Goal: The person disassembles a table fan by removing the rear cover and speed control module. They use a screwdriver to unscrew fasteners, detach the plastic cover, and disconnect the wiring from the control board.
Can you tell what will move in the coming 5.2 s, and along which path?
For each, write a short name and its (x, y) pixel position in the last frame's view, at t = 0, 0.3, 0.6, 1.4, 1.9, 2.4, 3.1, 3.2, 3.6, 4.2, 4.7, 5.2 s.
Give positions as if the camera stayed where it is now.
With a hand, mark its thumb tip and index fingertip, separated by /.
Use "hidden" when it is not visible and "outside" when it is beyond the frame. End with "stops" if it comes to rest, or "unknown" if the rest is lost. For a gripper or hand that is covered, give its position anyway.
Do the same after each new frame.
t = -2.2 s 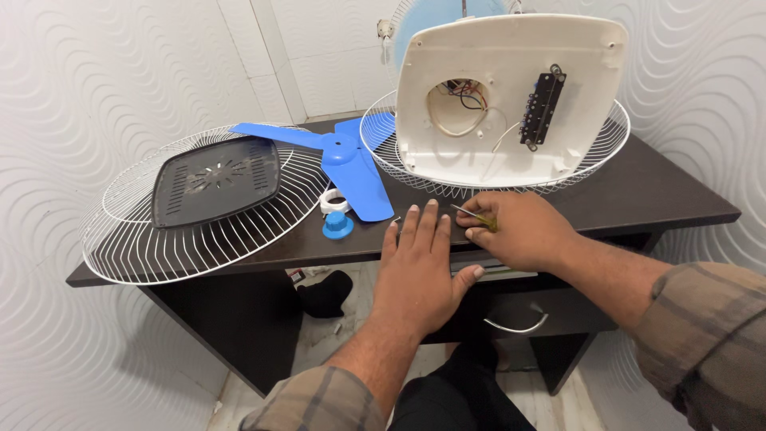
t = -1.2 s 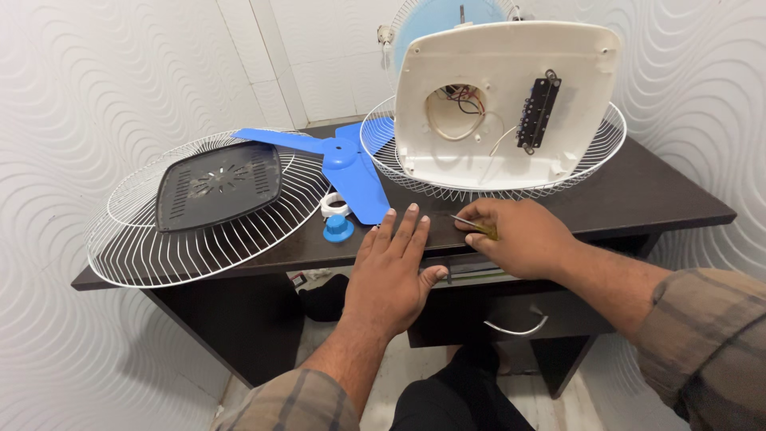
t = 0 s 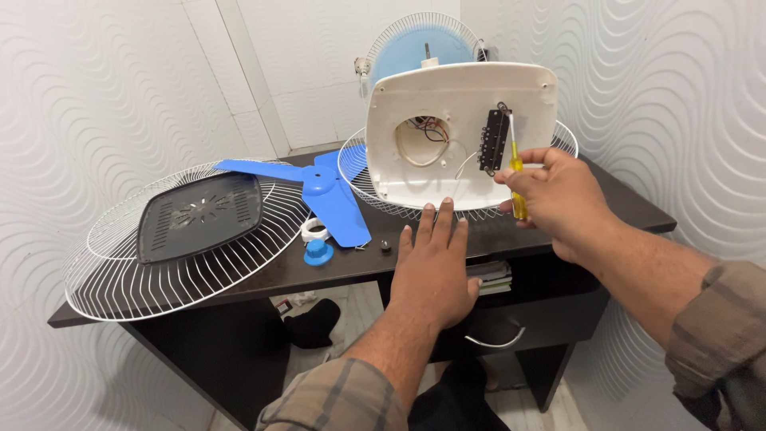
yellow-handled screwdriver: (517, 168) (511, 159) (511, 157) (518, 139) (527, 136) (530, 129) (530, 125) (529, 123) (563, 123) (580, 149) (580, 154) (596, 117)
left hand: (475, 284)/(460, 216) (439, 247)/(418, 190) (401, 203)/(367, 158) (393, 197)/(358, 178) (453, 267)/(431, 207) (449, 269)/(428, 208) (420, 213)/(378, 176) (419, 210)/(376, 176) (410, 207)/(376, 182) (398, 194)/(380, 184) (401, 203)/(370, 187) (404, 197)/(383, 187)
right hand: (507, 176)/(512, 164) (504, 165)/(505, 157) (506, 159)/(501, 159) (520, 145)/(525, 138) (536, 124)/(520, 133) (531, 127)/(532, 127) (524, 138)/(533, 127) (533, 130)/(537, 127) (538, 128)/(543, 159) (538, 167)/(546, 168) (546, 159)/(551, 179) (567, 117)/(575, 141)

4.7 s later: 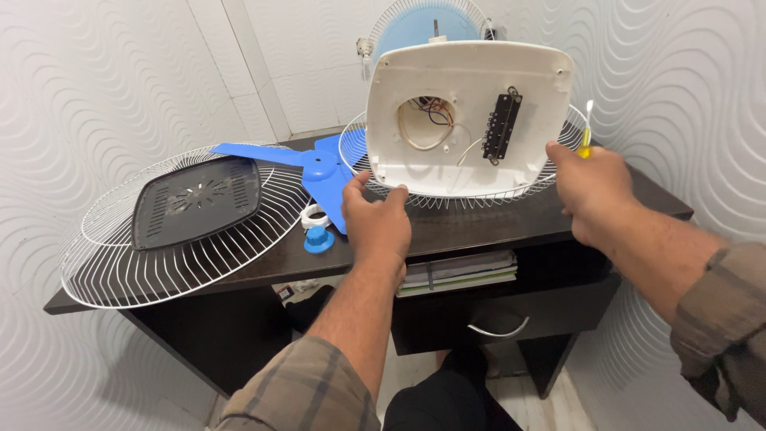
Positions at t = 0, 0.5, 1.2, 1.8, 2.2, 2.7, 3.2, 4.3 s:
yellow-handled screwdriver: (586, 141) (605, 103) (593, 115) (579, 148) (534, 199) (556, 165) (553, 158) (556, 156)
table fan body with white base: (467, 119) (464, 122) (476, 110) (485, 94) (479, 97) (466, 105) stops
left hand: (404, 189)/(372, 173) (407, 183)/(385, 173) (396, 162)/(385, 143) (479, 217)/(454, 171) (466, 241)/(448, 172) (443, 232)/(420, 173) (436, 235)/(410, 171) (440, 236)/(410, 179)
right hand: (552, 146)/(556, 166) (575, 103)/(582, 127) (559, 134)/(562, 126) (540, 157)/(536, 148) (526, 169)/(519, 167) (498, 175)/(515, 182) (526, 155)/(535, 158) (519, 163)/(532, 164)

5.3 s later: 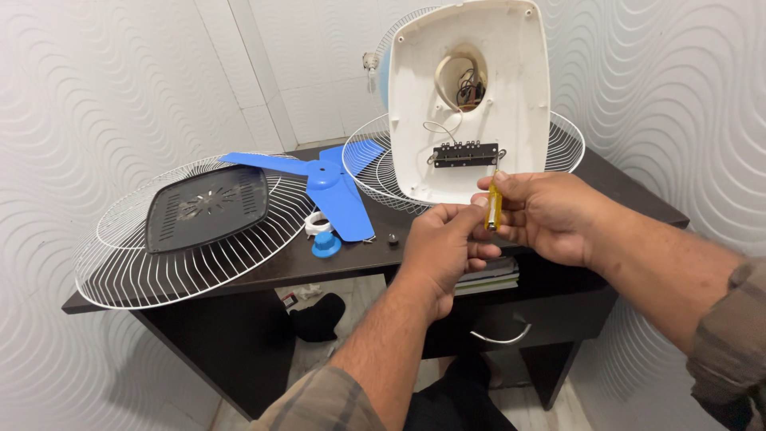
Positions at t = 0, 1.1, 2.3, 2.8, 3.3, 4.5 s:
left hand: (480, 201)/(483, 219) (488, 208)/(486, 224) (486, 199)/(483, 216) (500, 207)/(485, 216) (484, 205)/(479, 214) (485, 194)/(480, 201)
right hand: (501, 177)/(482, 189) (498, 177)/(480, 192) (498, 170)/(484, 188) (494, 163)/(484, 189) (484, 170)/(475, 199) (499, 172)/(476, 184)

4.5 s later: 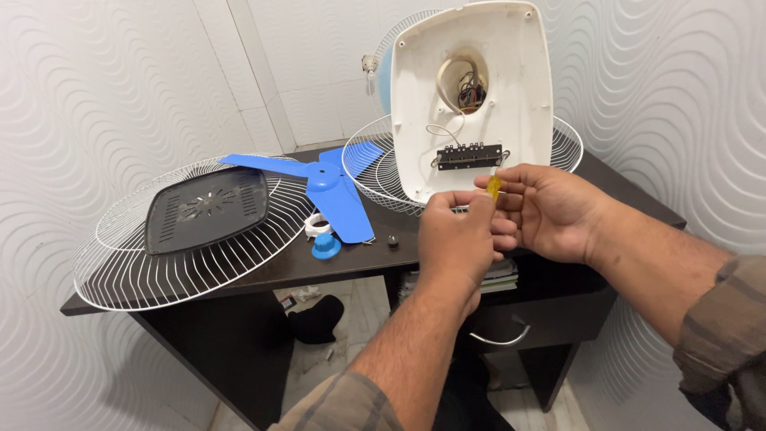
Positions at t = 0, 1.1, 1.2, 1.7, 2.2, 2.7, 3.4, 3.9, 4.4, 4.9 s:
yellow-handled screwdriver: (493, 189) (496, 191) (497, 189) (492, 190) (487, 184) (485, 185) (482, 188) (454, 185) (439, 189) (431, 190)
left hand: (488, 194)/(482, 201) (494, 205)/(493, 210) (493, 203)/(494, 209) (497, 205)/(483, 221) (482, 196)/(483, 214) (476, 205)/(478, 221) (473, 205)/(469, 217) (437, 200)/(444, 214) (426, 205)/(432, 219) (419, 208)/(426, 222)
right hand: (502, 173)/(479, 185) (503, 175)/(489, 181) (501, 172)/(493, 179) (498, 170)/(495, 180) (502, 170)/(489, 175) (519, 159)/(503, 168) (512, 153)/(499, 161) (510, 158)/(498, 160) (514, 159)/(504, 160) (514, 156)/(518, 187)

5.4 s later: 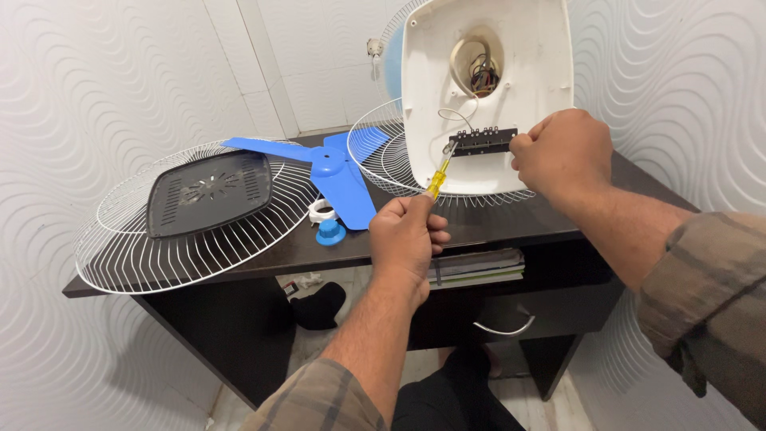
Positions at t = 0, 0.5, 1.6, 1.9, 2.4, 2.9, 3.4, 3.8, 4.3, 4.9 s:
yellow-handled screwdriver: (439, 177) (454, 178) (459, 178) (460, 178) (461, 180) (474, 178) (491, 174) stops
left hand: (428, 196)/(434, 209) (443, 197)/(448, 211) (450, 199)/(452, 213) (450, 198)/(452, 213) (451, 198)/(453, 213) (464, 197)/(465, 212) (482, 191)/(480, 206) stops
right hand: (519, 145)/(519, 161) (517, 146)/(520, 160) (515, 147)/(526, 145) (518, 146)/(524, 144) (522, 147)/(525, 148) (523, 145)/(529, 151) (524, 148)/(532, 152) (520, 152)/(530, 149) stops

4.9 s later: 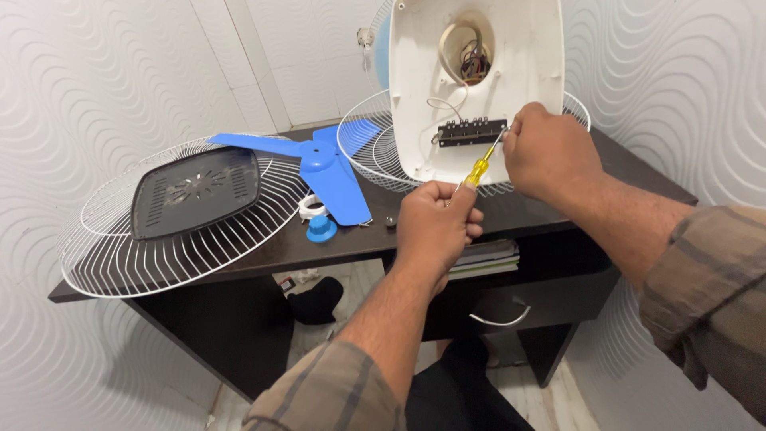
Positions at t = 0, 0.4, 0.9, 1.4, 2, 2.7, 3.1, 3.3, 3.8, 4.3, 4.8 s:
yellow-handled screwdriver: (481, 165) (483, 164) (484, 166) (483, 169) (403, 194) (422, 199) (443, 187) (457, 192) (462, 209) (473, 227) (474, 232)
small silver screw: (509, 124) (509, 122) (511, 120) (515, 119) (447, 194) (452, 208) (472, 196) (515, 171) (582, 186) stops
left hand: (472, 186)/(471, 200) (477, 185)/(474, 199) (475, 190)/(475, 204) (472, 192)/(473, 206) (417, 203)/(444, 225) (448, 209)/(453, 211) (467, 196)/(474, 213) (474, 196)/(467, 218) (458, 224)/(443, 213) (466, 244)/(452, 219) (470, 247)/(453, 219)
right hand: (508, 136)/(522, 133) (510, 131)/(528, 130) (515, 132)/(517, 123) (519, 129)/(524, 121) (451, 201)/(451, 195) (457, 215)/(451, 199) (482, 202)/(481, 191) (518, 174)/(522, 164) (587, 190)/(588, 187) (595, 195)/(596, 191) (597, 197)/(605, 186)

